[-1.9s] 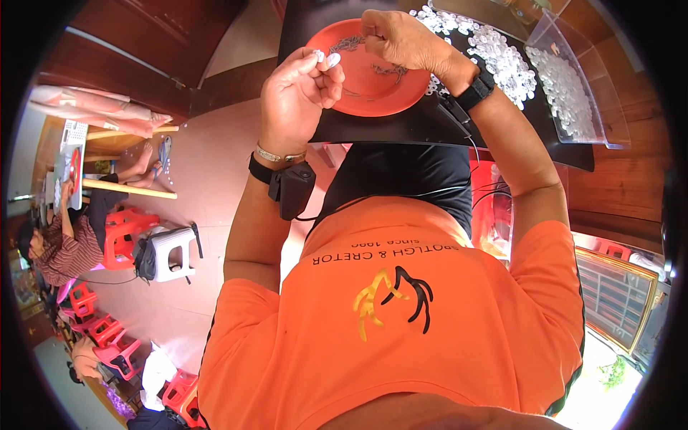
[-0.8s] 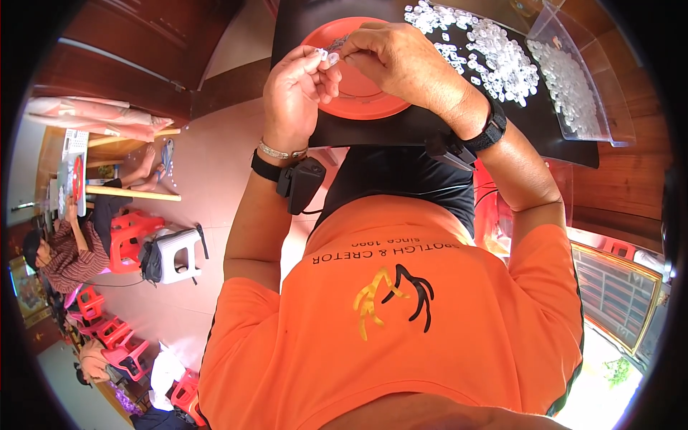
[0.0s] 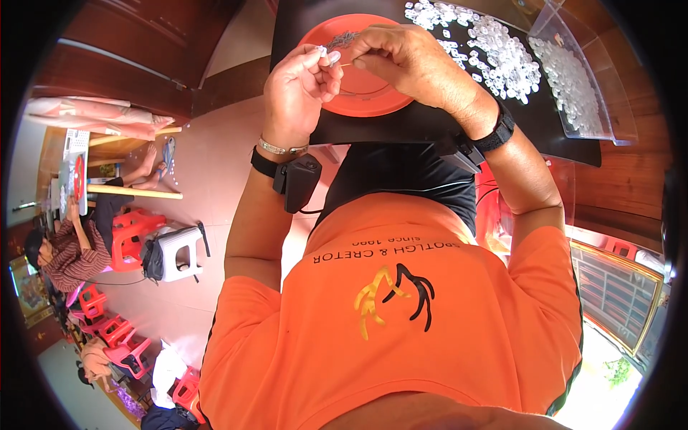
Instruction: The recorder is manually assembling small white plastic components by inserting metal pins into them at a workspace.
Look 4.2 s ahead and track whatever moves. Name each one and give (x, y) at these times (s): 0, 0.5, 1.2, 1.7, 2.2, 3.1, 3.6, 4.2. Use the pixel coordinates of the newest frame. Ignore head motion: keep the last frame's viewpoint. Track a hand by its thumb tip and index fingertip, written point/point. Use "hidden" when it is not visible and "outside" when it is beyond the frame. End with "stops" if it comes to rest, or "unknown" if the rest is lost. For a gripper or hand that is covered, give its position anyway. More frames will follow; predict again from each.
white plastic two-hole piece: (321, 51) (331, 53) (347, 58) (355, 72) (361, 76) (357, 77) (353, 87) (358, 91)
white plastic two-hole piece: (333, 57) (342, 60) (356, 64) (364, 78) (368, 82) (364, 83) (364, 66) (364, 77)
left hand: (312, 52)/(322, 60) (321, 54)/(329, 53) (340, 57)/(352, 67) (356, 74)/(359, 86) (364, 79)/(364, 90) (354, 77)/(362, 91) (350, 89)/(357, 102) (356, 91)/(360, 103)
right hand: (364, 63)/(356, 57) (350, 74)/(361, 61) (373, 64)/(374, 64) (376, 71)/(370, 72) (374, 75)/(372, 77) (372, 87)/(362, 80) (378, 67)/(367, 59) (379, 78)/(367, 68)

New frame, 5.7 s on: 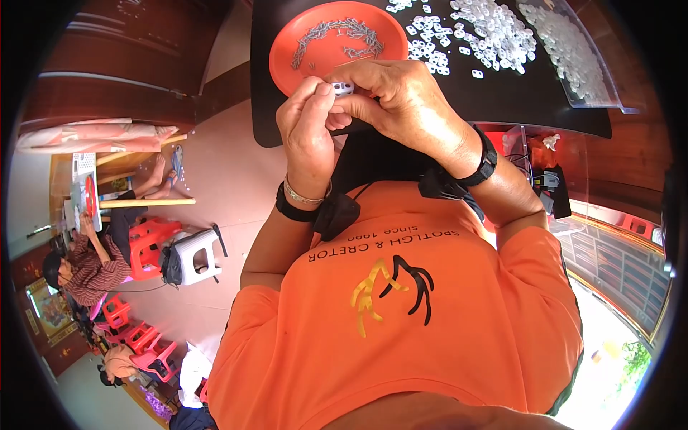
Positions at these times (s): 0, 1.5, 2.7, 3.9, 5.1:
white plastic two-hole piece: hidden hidden hidden (317, 93) (354, 93)
left hand: (323, 81)/(337, 102) (313, 96)/(333, 107) (334, 103)/(347, 110) (314, 96)/(322, 106) (352, 93)/(352, 110)
right hand: (338, 104)/(336, 79) (435, 48)/(429, 39) (353, 109)/(346, 98) (332, 65)/(320, 67) (352, 83)/(354, 88)

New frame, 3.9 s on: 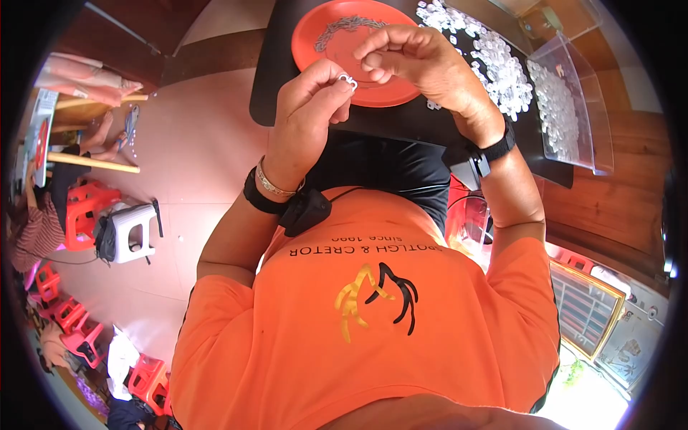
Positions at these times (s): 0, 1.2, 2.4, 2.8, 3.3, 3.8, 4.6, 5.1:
white plastic two-hole piece: (348, 82) (386, 95) (361, 94) (352, 91) (354, 93) (389, 85) (373, 86) (376, 90)
white plastic two-hole piece: hidden hidden hidden hidden hidden (425, 58) (389, 72) (387, 79)
small metal pin: hidden hidden (368, 87) (357, 84) (359, 87) (394, 78) (378, 80) (380, 85)
left hand: (346, 83)/(347, 96) (387, 94)/(377, 110) (357, 93)/(360, 105) (346, 89)/(352, 99) (349, 92)/(354, 104) (387, 81)/(387, 98) (370, 84)/(370, 99) (372, 89)/(370, 108)
right hand: (372, 60)/(357, 58) (387, 85)/(384, 90) (428, 70)/(428, 61) (456, 27)/(450, 21) (438, 39)/(439, 35) (434, 63)/(421, 47) (402, 72)/(394, 70) (399, 82)/(393, 76)

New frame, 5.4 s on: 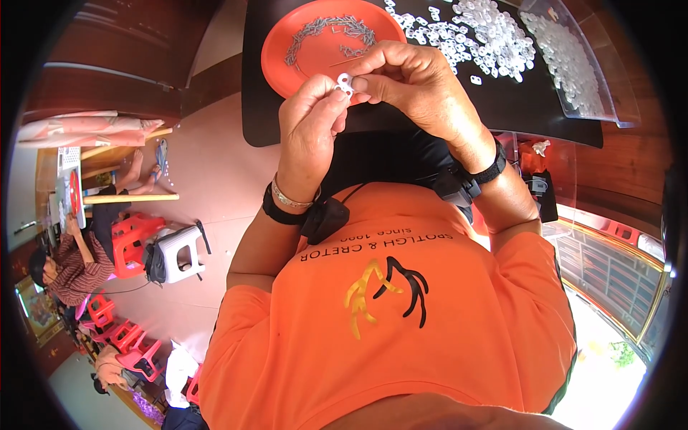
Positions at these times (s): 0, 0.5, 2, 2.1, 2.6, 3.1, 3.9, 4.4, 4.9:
left hand: (342, 90)/(341, 111) (338, 88)/(351, 101) (335, 80)/(356, 86) (313, 82)/(333, 81) (254, 97)/(255, 84) (267, 102)/(269, 90) stops
right hand: (360, 83)/(354, 79) (354, 102)/(352, 82) (444, 42)/(445, 25) (503, 21)/(504, 5) outside outside (450, 17)/(433, 9) (476, 20)/(453, 4) (496, 14)/(482, 1)

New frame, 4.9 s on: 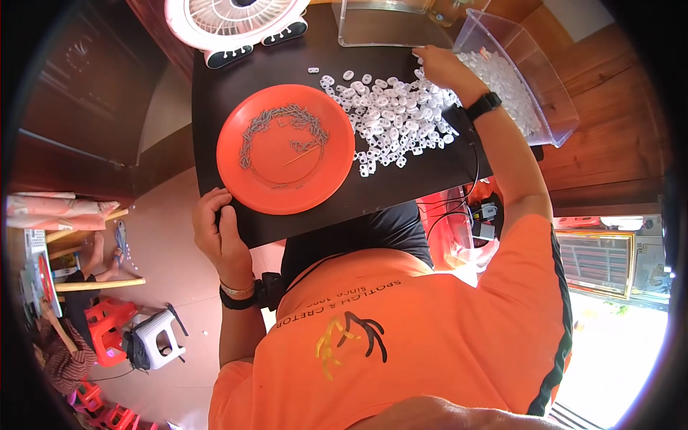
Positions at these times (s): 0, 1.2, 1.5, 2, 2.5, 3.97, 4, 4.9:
white plastic two-hole piece: hidden hidden hidden hidden (333, 183) (295, 236) (294, 236) (251, 227)
left hand: (225, 208)/(229, 198) (223, 195)/(228, 188) (220, 187)/(221, 179) (215, 188)/(215, 181) (242, 226)/(247, 217) (286, 236)/(296, 237) (287, 238)/(296, 239) (248, 229)/(259, 231)
right hand: (426, 62)/(413, 51) (361, 88)/(351, 83) (368, 85)/(365, 78) (359, 161)/(358, 153) (339, 182)/(335, 181) (307, 238)/(296, 233) (306, 240)/(295, 235) (271, 169)/(274, 165)

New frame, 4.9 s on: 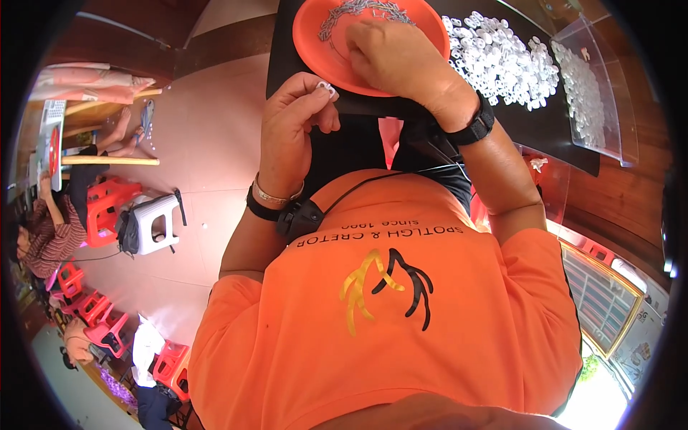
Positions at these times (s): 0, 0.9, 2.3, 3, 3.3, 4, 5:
white plastic two-hole piece: (326, 88) (351, 82) (366, 67) (364, 76) (363, 78) (353, 81) (369, 83)
small metal pin: hidden hidden hidden hidden hidden (356, 77) (376, 77)
left hand: (322, 89)/(333, 97) (351, 87)/(355, 96) (364, 71)/(368, 82) (361, 79)/(366, 84) (363, 80)/(364, 88) (360, 87)/(361, 97) (365, 84)/(369, 94)
right hand: (361, 49)/(365, 47) (366, 60)/(362, 53) (413, 44)/(406, 38) (376, 60)/(373, 72) (373, 62)/(373, 74) (366, 70)/(376, 80) (472, 48)/(471, 39)

